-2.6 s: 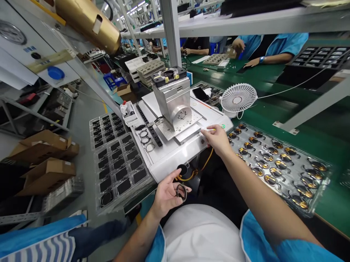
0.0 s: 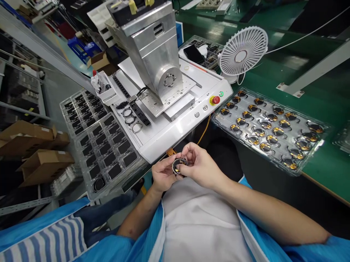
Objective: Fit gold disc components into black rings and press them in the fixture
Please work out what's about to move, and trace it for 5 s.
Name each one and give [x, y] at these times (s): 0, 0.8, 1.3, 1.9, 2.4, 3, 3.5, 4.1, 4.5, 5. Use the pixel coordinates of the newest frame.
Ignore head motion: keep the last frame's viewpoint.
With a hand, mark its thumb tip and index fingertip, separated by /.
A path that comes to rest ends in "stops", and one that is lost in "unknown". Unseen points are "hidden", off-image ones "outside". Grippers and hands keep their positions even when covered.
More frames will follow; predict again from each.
black ring: [179, 167] [166, 154] [172, 159] [175, 157] [175, 157] [339, 166] hidden hidden hidden hidden
black and gold disc component: [180, 167] [166, 154] [172, 159] [175, 157] [175, 157] [339, 166] hidden hidden hidden hidden
black ring: [137, 1] [137, 1] [137, 1] [137, 1] [137, 1] [137, 1] [137, 1] [137, 1] [132, 5] [208, 116]
black ring: [98, 184] [98, 184] [98, 184] [98, 184] [98, 184] [98, 184] [98, 184] [95, 188] [85, 175] [101, 106]
left hand: [183, 178]/[173, 157] [168, 162]/[159, 150] [179, 165]/[164, 148] [179, 163]/[172, 148] [177, 163]/[172, 149] [201, 166]/[201, 157] [178, 165]/[176, 163] [104, 188]/[103, 194] [85, 183]/[91, 188] [113, 122]/[113, 124]
right hand: [176, 168]/[184, 156] [164, 153]/[174, 152] [184, 106]/[195, 114] [171, 159]/[181, 160] [171, 157]/[180, 158] [321, 156]/[320, 166] unknown

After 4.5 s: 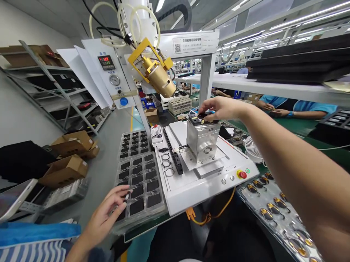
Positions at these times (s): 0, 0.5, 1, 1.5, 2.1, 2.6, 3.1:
black ring: [202, 116] [240, 188] [240, 211] [240, 230] [236, 223] [236, 212] [242, 187]
black ring: [126, 196] [177, 157] [198, 113] [197, 116] [199, 116] [199, 116] [194, 112]
left hand: [124, 202]/[122, 211] [177, 168]/[177, 169] [207, 110]/[195, 115] [204, 118]/[202, 120] [207, 131]/[206, 119] [204, 135]/[206, 121] [208, 219]/[212, 192]
right hand: [203, 120]/[199, 114] [245, 193]/[240, 182] unknown

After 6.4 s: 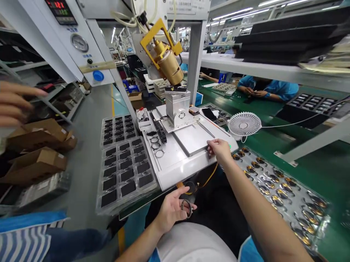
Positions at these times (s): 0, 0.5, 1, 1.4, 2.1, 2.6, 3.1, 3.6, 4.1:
black ring: [186, 208] [198, 209] [201, 210] [196, 200] [191, 198] [190, 199] [192, 200] [183, 188] [190, 194]
black and gold disc component: [190, 188] [195, 178] [202, 183] [202, 187] [191, 197] [191, 199] [192, 200] [183, 188] [190, 194]
left hand: [186, 216]/[189, 188] [204, 222]/[199, 183] [205, 229]/[203, 192] [199, 216]/[195, 187] [193, 214]/[187, 188] [192, 214]/[185, 189] [194, 216]/[188, 193] [185, 195]/[182, 182] [195, 204]/[187, 178]
right hand: [205, 137]/[212, 141] [197, 180]/[194, 176] [202, 182]/[200, 183] [201, 184]/[206, 189] [190, 198]/[199, 193] [188, 198]/[197, 190] [188, 200]/[197, 203] [207, 139]/[213, 146] [192, 188]/[199, 192]

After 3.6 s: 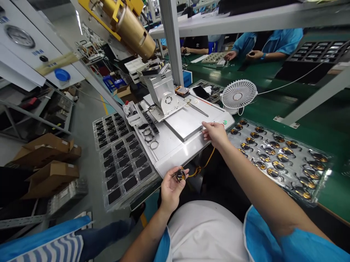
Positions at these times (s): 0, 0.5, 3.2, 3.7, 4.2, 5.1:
black ring: [180, 175] [187, 179] hidden hidden hidden hidden
black ring: [155, 70] [155, 70] [155, 70] [155, 70] [155, 70] [170, 79]
black and gold disc component: [180, 175] [187, 179] hidden hidden hidden hidden
black ring: hidden hidden hidden [127, 135] [130, 139] [137, 105]
left hand: [183, 181]/[178, 169] [194, 186]/[182, 165] [122, 138]/[121, 134] [129, 139]/[131, 138] [131, 140]/[129, 146] [137, 107]/[138, 107]
right hand: [197, 121]/[205, 127] [187, 173]/[196, 175] unknown

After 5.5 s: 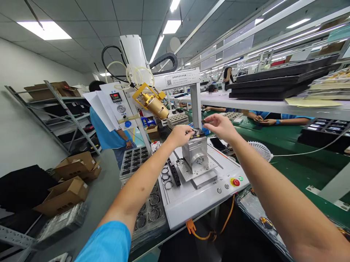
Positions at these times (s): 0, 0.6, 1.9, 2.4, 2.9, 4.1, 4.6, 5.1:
black ring: [205, 130] hidden [214, 249] [213, 255] [212, 253] outside outside outside
black ring: [192, 133] [193, 133] [183, 126] stops
black and gold disc component: hidden hidden hidden [255, 191] [254, 209] [200, 226] [215, 226] [215, 230]
left hand: [193, 132]/[193, 137] [198, 147]/[195, 132] [215, 254]/[216, 234] outside/[214, 244] outside/[210, 239] outside/[199, 227] outside/[215, 236] outside/[217, 243]
right hand: [201, 126]/[205, 122] [236, 197]/[236, 181] outside/[217, 229] [256, 192]/[256, 191] [251, 206]/[247, 202] [214, 191]/[219, 196] [214, 222]/[213, 223] [213, 227]/[215, 231]

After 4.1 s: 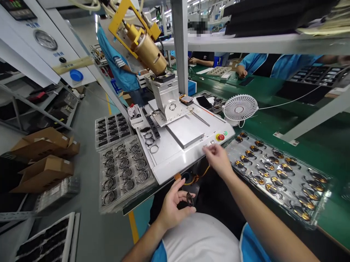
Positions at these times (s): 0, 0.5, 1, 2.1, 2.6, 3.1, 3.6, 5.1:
black ring: [190, 199] [200, 202] [197, 204] [191, 194] [191, 193] [190, 190] [178, 183] [243, 172]
black and gold disc component: [186, 178] [200, 176] [200, 179] [191, 193] [191, 193] [190, 190] [178, 183] [243, 172]
left hand: [194, 210]/[186, 179] [206, 218]/[199, 184] [202, 217]/[201, 188] [192, 207]/[186, 184] [191, 207]/[184, 183] [192, 203]/[184, 183] [180, 190]/[177, 176] [193, 197]/[190, 182]
right hand: [200, 148]/[204, 151] [200, 174]/[198, 174] [198, 178]/[199, 180] [190, 193]/[198, 188] [189, 192]/[197, 187] [188, 188]/[196, 191] [189, 149]/[196, 152] [244, 171]/[249, 176]

